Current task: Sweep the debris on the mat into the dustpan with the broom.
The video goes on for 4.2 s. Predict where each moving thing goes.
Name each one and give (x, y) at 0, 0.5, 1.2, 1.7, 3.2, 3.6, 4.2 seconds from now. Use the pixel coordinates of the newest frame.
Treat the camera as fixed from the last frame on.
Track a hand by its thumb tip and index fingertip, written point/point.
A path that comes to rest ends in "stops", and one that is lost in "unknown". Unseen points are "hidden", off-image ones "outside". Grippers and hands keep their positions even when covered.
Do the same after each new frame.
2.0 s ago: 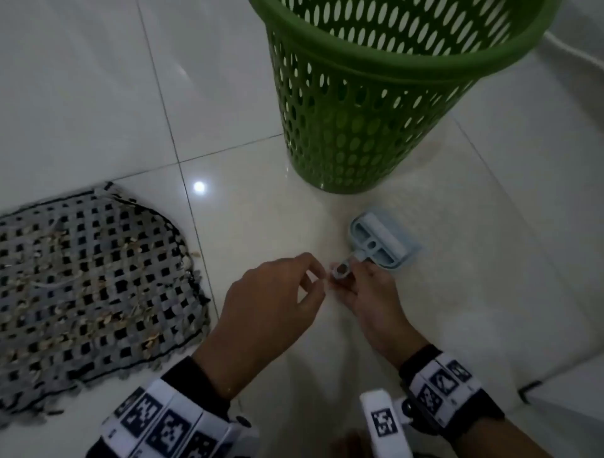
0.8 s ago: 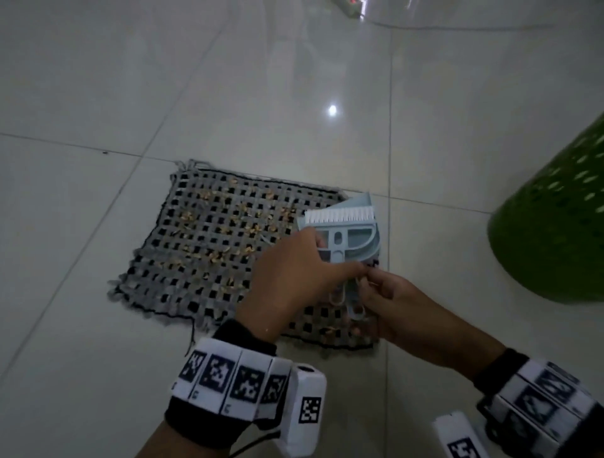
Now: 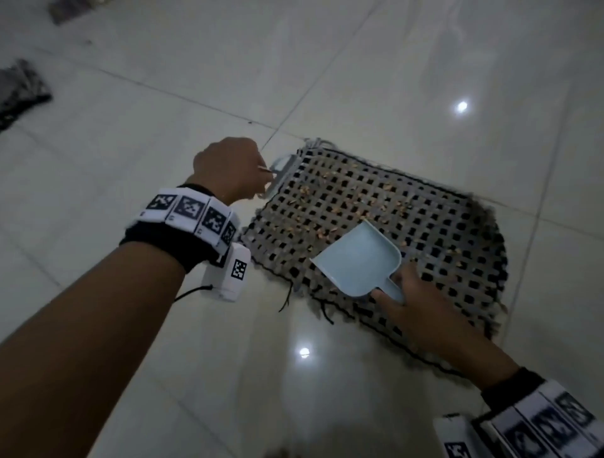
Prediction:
small light blue dustpan: (361, 262) (339, 275) (342, 277) (348, 277) (349, 271) (350, 270) (357, 269)
small light blue hand broom: (277, 175) (248, 197) (260, 215) (262, 216) (311, 216) (278, 215) (315, 232)
left hand: (275, 176)/(261, 188) (246, 199)/(231, 214) (266, 214)/(254, 234) (269, 217)/(262, 233) (316, 215)/(308, 229) (284, 211)/(275, 227) (320, 233)/(313, 246)
right hand: (374, 287)/(381, 269) (363, 289)/(365, 279) (368, 289)/(369, 277) (375, 293)/(377, 274) (370, 286)/(371, 280) (372, 285)/(374, 279) (380, 278)/(381, 279)

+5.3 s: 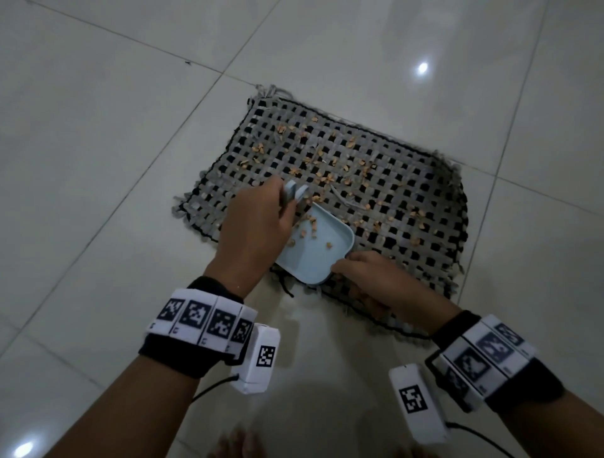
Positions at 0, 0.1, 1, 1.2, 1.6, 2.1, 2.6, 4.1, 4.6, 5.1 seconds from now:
small light blue dustpan: (319, 246) (321, 247) (319, 248) (323, 250) (327, 251) (326, 252) (324, 253) (312, 202) (293, 185) (295, 188)
small light blue hand broom: (294, 194) (301, 200) (297, 199) (293, 196) (306, 208) (308, 211) (298, 204) (258, 136) (257, 117) (217, 120)
left hand: (299, 196)/(286, 205) (304, 202)/(291, 213) (304, 202)/(291, 215) (301, 197)/(292, 206) (312, 213)/(302, 222) (312, 215)/(299, 223) (303, 209)/(292, 219) (243, 118)/(227, 119) (259, 115)/(246, 125) (228, 113)/(218, 132)
right hand: (332, 263)/(349, 280) (332, 264)/(347, 281) (337, 266)/(343, 282) (344, 265)/(364, 289) (343, 267)/(361, 292) (342, 268)/(357, 294) (343, 269)/(362, 293) (328, 221)/(320, 242) (306, 200)/(311, 229) (308, 200)/(309, 222)

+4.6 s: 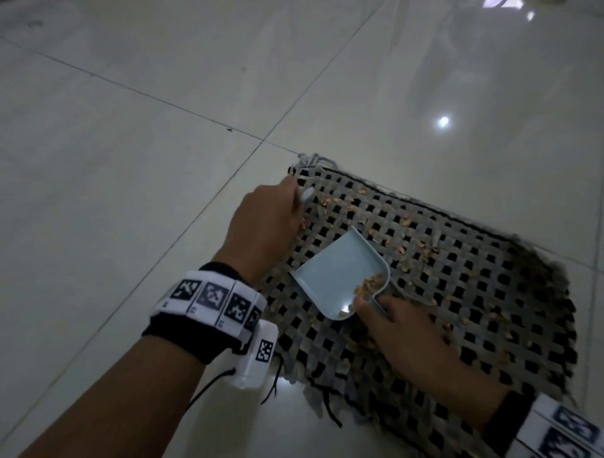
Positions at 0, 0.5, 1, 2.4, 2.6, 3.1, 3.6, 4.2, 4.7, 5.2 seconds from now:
small light blue dustpan: (343, 275) (345, 278) (345, 279) (357, 290) (357, 290) (368, 301) stops
small light blue hand broom: (305, 196) (261, 202) (293, 217) (346, 250) (333, 224) (336, 234) (326, 246) (293, 203) (319, 237) (352, 251)
left hand: (308, 195)/(292, 205) (274, 195)/(260, 214) (298, 222)/(287, 229) (351, 236)/(335, 243) (343, 224)/(321, 231) (345, 237)/(323, 245) (336, 235)/(325, 241) (300, 209)/(295, 217) (323, 222)/(318, 225) (360, 239)/(343, 246)
right hand: (360, 296)/(365, 332) (362, 297)/(361, 321) (363, 297)/(365, 322) (369, 303)/(402, 337) (372, 304)/(400, 339) (380, 316)/(406, 356) (381, 318)/(402, 354) (382, 318)/(390, 352) (383, 318)/(390, 355) (380, 317)/(398, 354)

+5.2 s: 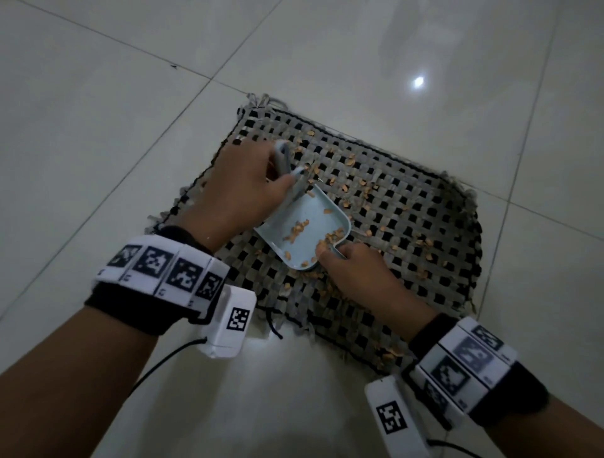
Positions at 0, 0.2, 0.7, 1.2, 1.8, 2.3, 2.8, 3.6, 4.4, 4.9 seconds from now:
small light blue dustpan: (306, 229) (306, 230) (306, 230) (307, 231) (315, 234) (316, 196) (316, 197) (317, 199) (317, 202) (318, 207)
small light blue hand broom: (289, 181) (258, 152) (252, 154) (300, 179) (316, 204) (253, 115) (294, 118) (298, 110) (284, 137) (276, 140)
left hand: (297, 169)/(281, 177) (264, 132)/(247, 132) (259, 142)/(242, 141) (299, 172)/(289, 170) (317, 202)/(305, 207) (248, 95)/(241, 102) (287, 116)/(284, 111) (277, 95)/(290, 83) (263, 120)/(277, 117) (265, 124)/(264, 114)
right hand: (317, 244)/(331, 275) (318, 244)/(333, 275) (317, 244)/(335, 275) (318, 244)/(336, 275) (317, 245)/(334, 277) (324, 213)/(336, 247) (323, 214)/(338, 245) (325, 216)/(333, 251) (327, 219)/(339, 252) (327, 222)/(339, 255)

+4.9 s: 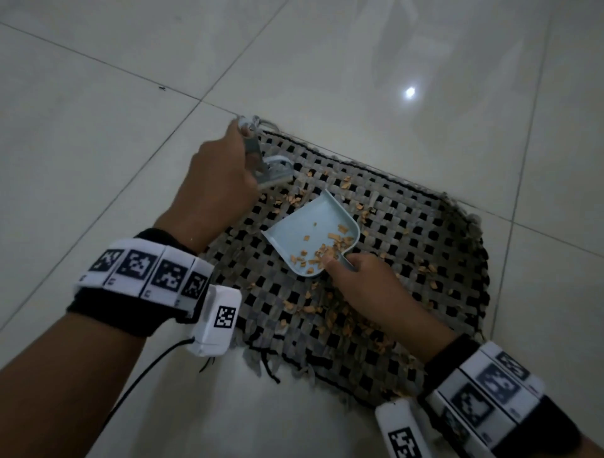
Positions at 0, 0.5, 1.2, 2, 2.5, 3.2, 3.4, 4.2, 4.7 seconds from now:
small light blue hand broom: (267, 167) (241, 137) (262, 157) (247, 131) (241, 135) (250, 142) (259, 164) (249, 162) (258, 175)
left hand: (255, 151)/(253, 140) (230, 119)/(217, 102) (262, 154)/(258, 144) (244, 111)/(236, 102) (236, 119)/(230, 104) (226, 128)/(232, 111) (233, 152)/(243, 137) (226, 155)/(235, 142) (263, 170)/(256, 158)
right hand: (323, 251)/(337, 286) (325, 257)/(342, 291) (326, 256)/(334, 280) (326, 255)/(328, 278) (326, 256)/(331, 285) (325, 256)/(333, 287) (326, 256)/(332, 284) (325, 259)/(329, 282) (327, 260)/(333, 285)

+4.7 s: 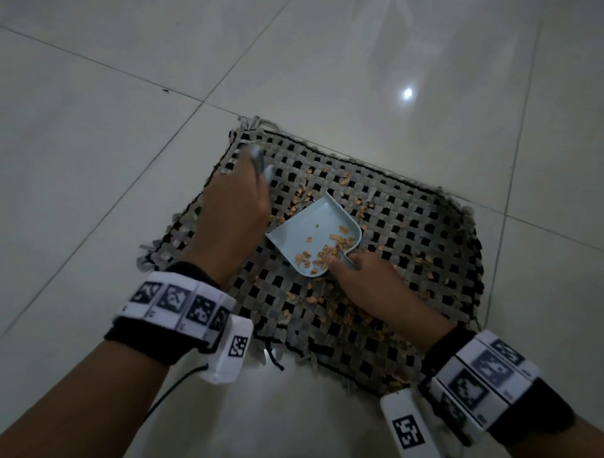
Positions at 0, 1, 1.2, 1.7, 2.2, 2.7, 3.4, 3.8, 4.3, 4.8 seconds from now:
small light blue dustpan: (316, 236) (326, 249) (324, 248) (324, 249) (323, 248) (325, 250) (326, 266) (328, 268) (337, 270) (337, 273)
small light blue hand broom: (261, 171) (312, 209) (292, 158) (305, 186) (294, 186) (311, 185) (316, 209) (330, 228) (332, 250) (342, 279)
left hand: (266, 165)/(259, 155) (315, 192)/(317, 188) (289, 143)/(285, 132) (303, 173)/(303, 169) (292, 175)/(292, 177) (310, 170)/(307, 177) (316, 199)/(319, 193) (330, 221)/(325, 224) (332, 257)/(323, 259) (354, 268)/(359, 275)
right hand: (328, 251)/(334, 277) (333, 264)/(350, 297) (333, 264)/(343, 296) (334, 264)/(343, 299) (335, 264)/(341, 295) (334, 266)/(348, 301) (330, 286)/(342, 324) (332, 287)/(342, 327) (333, 289)/(341, 330) (335, 292)/(336, 329)

